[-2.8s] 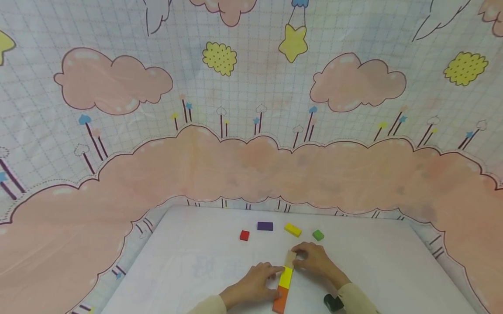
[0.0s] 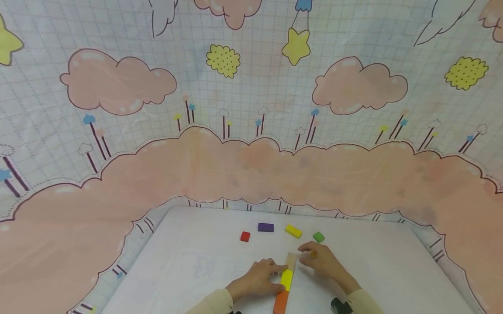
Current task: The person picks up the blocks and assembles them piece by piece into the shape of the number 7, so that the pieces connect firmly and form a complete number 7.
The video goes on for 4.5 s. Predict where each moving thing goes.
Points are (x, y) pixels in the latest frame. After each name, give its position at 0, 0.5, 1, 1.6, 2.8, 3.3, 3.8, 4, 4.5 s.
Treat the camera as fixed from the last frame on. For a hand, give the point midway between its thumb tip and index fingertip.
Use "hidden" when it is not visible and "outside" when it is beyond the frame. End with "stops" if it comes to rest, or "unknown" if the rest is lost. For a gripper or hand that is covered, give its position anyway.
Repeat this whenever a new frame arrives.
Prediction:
right hand: (293, 254) (301, 251) (311, 253) (315, 255) (316, 262) (317, 260) (313, 259) (313, 261) (312, 263)

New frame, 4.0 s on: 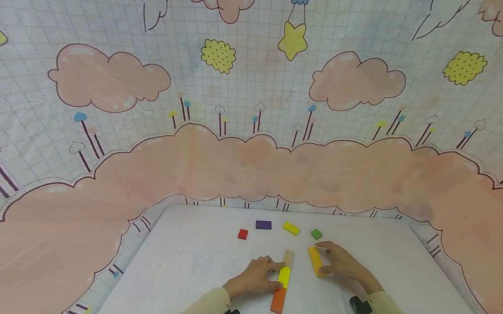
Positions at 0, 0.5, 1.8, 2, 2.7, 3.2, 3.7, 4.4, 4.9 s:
long amber block: (316, 261) (317, 261) (317, 261) (317, 260) (314, 249) (313, 245) (307, 244) (303, 243) (301, 242)
right hand: (310, 258) (310, 260) (309, 262) (309, 260) (307, 249) (306, 246) (300, 246) (296, 244) (294, 243)

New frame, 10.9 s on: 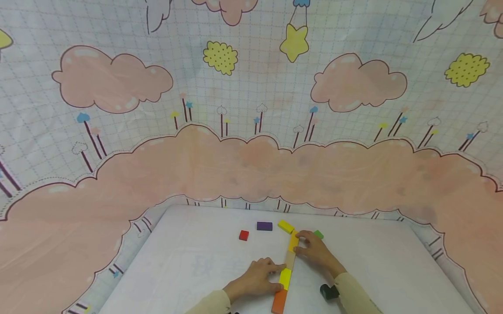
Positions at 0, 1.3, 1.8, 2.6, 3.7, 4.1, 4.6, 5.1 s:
right hand: (289, 243) (298, 238) (308, 234) (314, 235) (314, 236) (315, 236) (316, 235) (315, 232)

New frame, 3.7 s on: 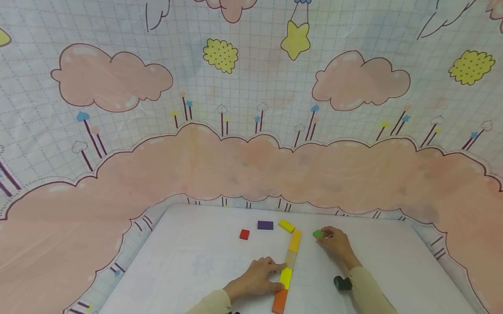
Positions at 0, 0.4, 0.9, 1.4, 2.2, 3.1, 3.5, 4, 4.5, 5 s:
small green block: (318, 234) (319, 234) (320, 234) (319, 230) (312, 227) (302, 230) (302, 226) (298, 226) stops
right hand: (315, 235) (316, 235) (317, 234) (316, 231) (308, 228) (299, 229) stops

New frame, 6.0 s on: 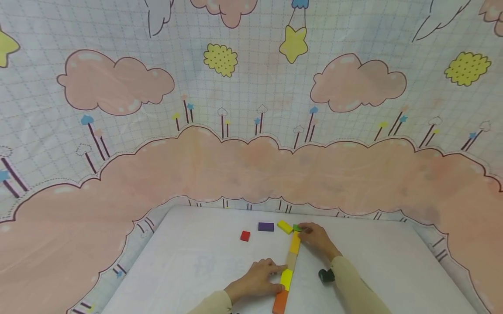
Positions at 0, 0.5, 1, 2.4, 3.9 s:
left hand: (282, 278) (282, 278) (276, 272) (270, 224) (278, 219)

